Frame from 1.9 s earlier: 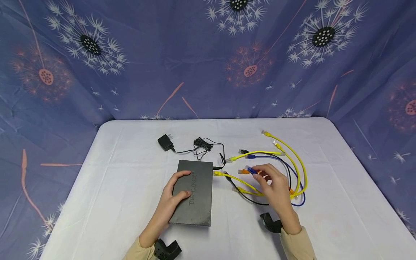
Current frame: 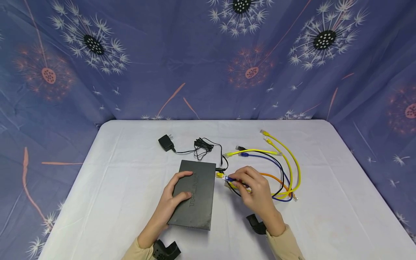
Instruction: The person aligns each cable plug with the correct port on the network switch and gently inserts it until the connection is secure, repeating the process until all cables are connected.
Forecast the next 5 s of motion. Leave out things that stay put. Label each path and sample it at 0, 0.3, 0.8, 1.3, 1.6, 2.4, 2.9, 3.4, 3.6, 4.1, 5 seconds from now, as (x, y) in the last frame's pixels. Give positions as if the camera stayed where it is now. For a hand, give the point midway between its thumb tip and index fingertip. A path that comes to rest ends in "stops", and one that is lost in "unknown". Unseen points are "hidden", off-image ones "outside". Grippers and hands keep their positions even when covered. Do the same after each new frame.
right hand: (234, 181) (232, 181) (229, 182) (228, 183) (228, 184) (227, 184) stops

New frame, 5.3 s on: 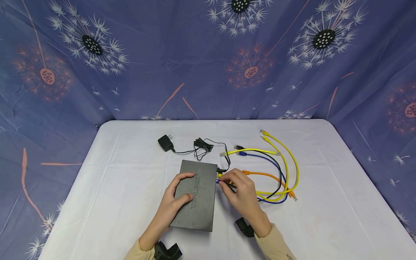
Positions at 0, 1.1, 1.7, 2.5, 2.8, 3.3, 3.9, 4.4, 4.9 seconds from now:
orange ethernet cable: (270, 176) (270, 176) (270, 176) (270, 176) (274, 178) (275, 177) (271, 177) (261, 168) (276, 163)
right hand: (223, 182) (241, 173) (251, 171) (253, 172) (252, 174) (251, 175) (253, 173) (259, 169) (274, 162)

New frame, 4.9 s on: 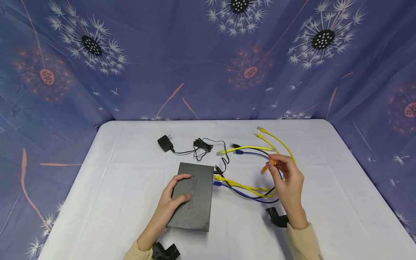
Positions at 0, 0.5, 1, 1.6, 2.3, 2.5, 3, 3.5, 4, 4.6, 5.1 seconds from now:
orange ethernet cable: (272, 163) (279, 163) (275, 164) (270, 167) (290, 188) (287, 193) (266, 192) (257, 194) (258, 195) stops
right hand: (274, 162) (279, 159) (275, 161) (269, 167) (254, 177) (250, 179) (243, 185) (232, 187) (228, 188) stops

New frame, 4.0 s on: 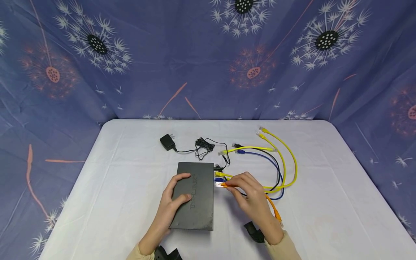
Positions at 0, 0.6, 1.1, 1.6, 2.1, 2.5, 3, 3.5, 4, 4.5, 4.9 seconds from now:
orange ethernet cable: (260, 194) (263, 196) (261, 197) (260, 196) (259, 197) (257, 198) (257, 199) (257, 199) (226, 188) (247, 197) (247, 197)
right hand: (230, 187) (227, 187) (226, 187) (226, 187) (226, 188) (225, 189) (225, 188) (225, 190) (230, 185) (246, 169) (253, 162)

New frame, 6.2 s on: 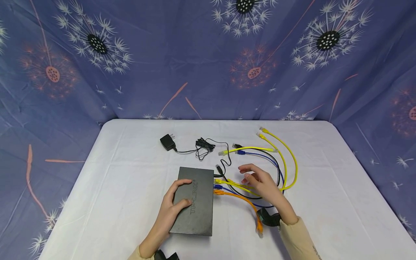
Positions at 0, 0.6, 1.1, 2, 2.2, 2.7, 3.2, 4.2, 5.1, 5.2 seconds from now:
black ethernet cable: (279, 181) (279, 181) (279, 183) (286, 181) (287, 181) (289, 181) (290, 181) (291, 184) (293, 184) (295, 185)
right hand: (245, 173) (242, 178) (239, 180) (247, 173) (248, 173) (250, 175) (254, 176) (255, 173) (254, 177) (253, 179)

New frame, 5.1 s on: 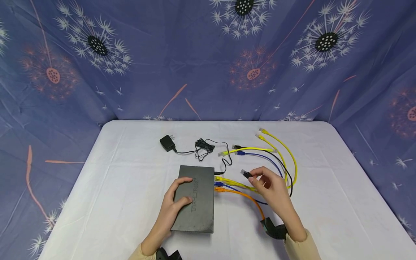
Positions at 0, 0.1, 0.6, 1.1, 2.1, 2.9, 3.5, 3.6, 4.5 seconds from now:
right hand: (253, 178) (252, 179) (251, 184) (244, 191) (235, 195) (230, 197) (230, 197) (230, 198) (227, 199)

